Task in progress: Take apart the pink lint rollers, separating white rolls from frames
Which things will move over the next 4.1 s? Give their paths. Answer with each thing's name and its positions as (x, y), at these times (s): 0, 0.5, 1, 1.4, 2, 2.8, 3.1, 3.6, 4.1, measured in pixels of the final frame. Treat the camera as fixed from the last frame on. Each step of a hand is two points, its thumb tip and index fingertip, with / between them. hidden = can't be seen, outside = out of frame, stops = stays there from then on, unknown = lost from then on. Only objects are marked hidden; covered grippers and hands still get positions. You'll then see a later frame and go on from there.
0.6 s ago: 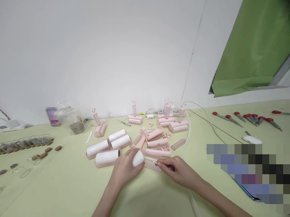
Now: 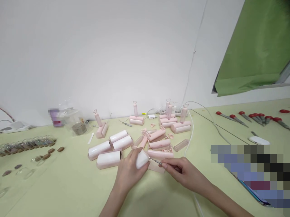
thin metal pry tool: (159, 162) (163, 165) (164, 164) (165, 165) (165, 164) (169, 168) (174, 161) (177, 124) (140, 154)
white lint roll: (141, 159) (146, 160) (148, 161) (149, 163) (148, 162) (151, 166) (151, 165) (146, 148) (119, 146)
round pink end cap: hidden hidden hidden hidden hidden (157, 163) (160, 158) (137, 182) (135, 183)
left hand: (145, 161)/(143, 149) (146, 162)/(147, 150) (148, 163)/(148, 150) (151, 166)/(149, 152) (149, 164)/(148, 151) (154, 170)/(154, 154) (153, 169)/(153, 154) (153, 147)/(149, 141) (126, 139)/(118, 134)
right hand: (163, 164)/(171, 177) (167, 166)/(179, 178) (168, 163)/(174, 175) (168, 164)/(178, 177) (168, 164)/(180, 177) (174, 169)/(187, 184) (175, 162)/(188, 175) (175, 125)/(176, 126) (141, 175)/(142, 175)

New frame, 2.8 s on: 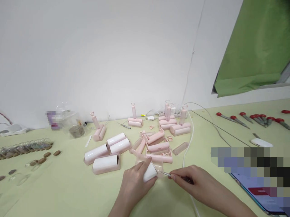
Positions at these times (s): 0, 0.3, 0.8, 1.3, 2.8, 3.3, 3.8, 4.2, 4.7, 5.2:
thin metal pry tool: (167, 174) (172, 166) (175, 128) (137, 159) hidden hidden (212, 148) hidden hidden hidden
white lint roll: (149, 172) (148, 171) (143, 153) (117, 147) (147, 165) (146, 168) (119, 194) (80, 182) (68, 191) (68, 191)
translucent pink roller cover: (159, 169) (159, 169) (159, 169) (159, 169) (159, 169) (147, 181) (117, 211) (77, 193) (63, 205) (63, 205)
round pink end cap: (155, 168) (157, 164) (133, 190) (131, 191) hidden hidden hidden hidden hidden hidden
white lint roll: (102, 133) (102, 133) (102, 133) (102, 133) (102, 133) (102, 133) (102, 133) (102, 133) (102, 134) (141, 180)
pink roller frame: (98, 133) (98, 133) (98, 133) (98, 133) (98, 133) (98, 133) (98, 133) (98, 133) (108, 129) (145, 171)
translucent pink roller cover: hidden hidden hidden hidden hidden hidden hidden hidden (95, 141) (137, 193)
translucent pink roller handle: (95, 121) (95, 121) (95, 121) (95, 121) (95, 121) (95, 121) (95, 121) (94, 121) (108, 119) (137, 149)
pink ring-shaped handle top: hidden hidden hidden hidden hidden hidden hidden hidden (109, 107) (138, 143)
left hand: (152, 176)/(152, 159) (151, 175)/(151, 158) (151, 152)/(147, 145) (123, 143)/(115, 138) (151, 168)/(151, 161) (146, 153)/(146, 157) (113, 210)/(119, 188) (73, 193)/(75, 179) (72, 177)/(45, 172) (142, 154)/(140, 150)
right hand: (172, 175)/(186, 192) (174, 168)/(187, 182) (173, 129)/(173, 130) (138, 182)/(138, 182) unknown

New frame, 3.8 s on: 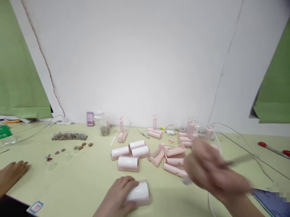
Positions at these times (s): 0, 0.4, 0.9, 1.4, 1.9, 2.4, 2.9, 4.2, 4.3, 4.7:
thin metal pry tool: (233, 162) hidden hidden hidden (170, 163) (175, 165) (181, 167) hidden hidden hidden
white lint roll: (137, 192) (107, 172) stops
translucent pink roller cover: (140, 201) (107, 178) stops
white lint roll: (124, 137) (124, 137) (127, 136) (157, 190) (150, 183) hidden hidden (168, 189) stops
pink roller frame: (121, 137) (121, 137) (131, 134) (161, 183) (151, 178) (147, 183) (147, 178) (172, 182) (170, 183) (168, 180)
translucent pink roller cover: hidden hidden (124, 140) (155, 196) hidden hidden hidden (168, 193) stops
translucent pink roller handle: (121, 125) (121, 125) (134, 124) (156, 157) (156, 162) (171, 167) (169, 171) (172, 172) (175, 176) (169, 162)
pink ring-shaped handle top: hidden hidden (139, 115) (160, 149) (158, 154) (176, 165) (173, 163) (172, 151) hidden hidden
left hand: (133, 204)/(139, 187) (101, 179)/(104, 168) (109, 162)/(95, 152) (162, 161)/(160, 157) (157, 160)/(156, 158) (173, 168)/(175, 168) (174, 174)/(176, 170) (175, 179)/(173, 170) (177, 181)/(175, 171) (173, 179)/(168, 160)
right hand: (164, 148)/(164, 149) (116, 123)/(118, 120) (132, 117)/(131, 116) (164, 162)/(164, 144) (169, 162)/(163, 150) (170, 164)/(174, 164) (175, 164)/(183, 171) (175, 154)/(176, 153) (179, 154)/(183, 155) (168, 158)/(167, 156)

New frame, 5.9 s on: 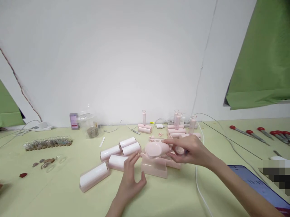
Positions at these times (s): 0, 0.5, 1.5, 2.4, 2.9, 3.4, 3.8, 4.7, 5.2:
thin metal pry tool: hidden hidden hidden (157, 172) (159, 152) (160, 137) (163, 137) (162, 172) (162, 174)
white lint roll: (153, 150) (150, 175) (143, 174) (143, 166) (155, 154) (150, 147) (139, 145) (148, 166) (149, 166)
pink roller frame: (161, 148) (158, 178) (151, 173) (147, 158) (161, 149) (157, 151) (156, 148) (159, 146) (159, 146)
translucent pink roller handle: (179, 149) (183, 164) hidden hidden hidden hidden hidden hidden hidden
left hand: (144, 170)/(140, 155) (158, 162)/(155, 158) (146, 158)/(147, 159) (146, 168)/(145, 158) (161, 155)/(155, 149) (156, 144)/(150, 141) (145, 143)/(139, 139) (150, 168)/(149, 157) (150, 168)/(149, 155)
right hand: (169, 153)/(162, 146) (174, 153)/(174, 154) (176, 147)/(178, 146) (157, 173)/(161, 192) (166, 156)/(170, 172) (159, 141)/(157, 138) (160, 139)/(161, 136) (165, 174)/(165, 185) (165, 175)/(168, 188)

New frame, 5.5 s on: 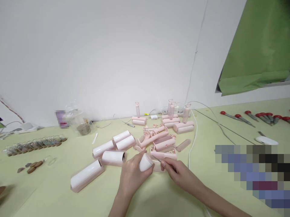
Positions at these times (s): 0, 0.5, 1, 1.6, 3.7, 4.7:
thin metal pry tool: (159, 160) (158, 166) (158, 167) (170, 140) hidden hidden
white lint roll: (145, 163) (144, 161) (144, 161) (143, 156) (106, 160) (104, 162)
translucent pink roller cover: (158, 167) (158, 167) (158, 167) (158, 167) (109, 166) (105, 168)
white lint roll: (185, 129) (185, 129) (185, 129) (185, 129) (185, 129) (136, 186)
pink roller frame: (184, 125) (184, 125) (184, 125) (184, 125) (184, 125) (141, 183)
translucent pink roller handle: (186, 114) (186, 114) (186, 114) (186, 114) (186, 114) (141, 156)
left hand: (148, 163)/(146, 150) (146, 162)/(145, 149) (147, 162)/(144, 148) (150, 160)/(143, 145) (109, 165)/(113, 151) (148, 154)/(147, 157)
right hand: (161, 162)/(164, 173) (160, 167)/(163, 180) (159, 167)/(163, 180) (172, 142)/(171, 149) unknown

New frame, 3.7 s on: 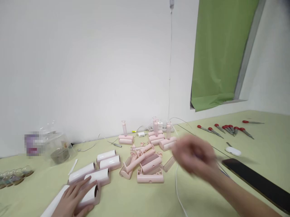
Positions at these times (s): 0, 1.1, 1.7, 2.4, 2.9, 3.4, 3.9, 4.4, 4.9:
thin metal pry tool: hidden hidden (151, 190) (160, 150) hidden hidden hidden (136, 192) (135, 198)
translucent pink roller cover: (88, 204) (82, 208) stops
white lint roll: (169, 146) outside (113, 213) outside (144, 202) (143, 186) (129, 199) (121, 183) (121, 184)
pink roller frame: (168, 142) outside outside outside (143, 191) (142, 176) (139, 197) (125, 172) (127, 174)
translucent pink roller handle: (169, 130) (128, 184) (138, 197) (132, 199) (143, 178) (152, 162) (162, 188) hidden hidden
translucent pink roller cover: hidden hidden hidden hidden (139, 216) (137, 205) (130, 203) (122, 200) (122, 200)
pink ring-shaped handle top: hidden (126, 173) (141, 184) (156, 157) hidden hidden hidden hidden hidden
left hand: (88, 202)/(95, 182) (133, 181)/(133, 185) (137, 204)/(136, 205) (143, 198)/(134, 207) (140, 210)/(134, 173) (136, 204)/(128, 174) (128, 187)/(134, 186) (124, 184)/(117, 177) (124, 186)/(117, 177)

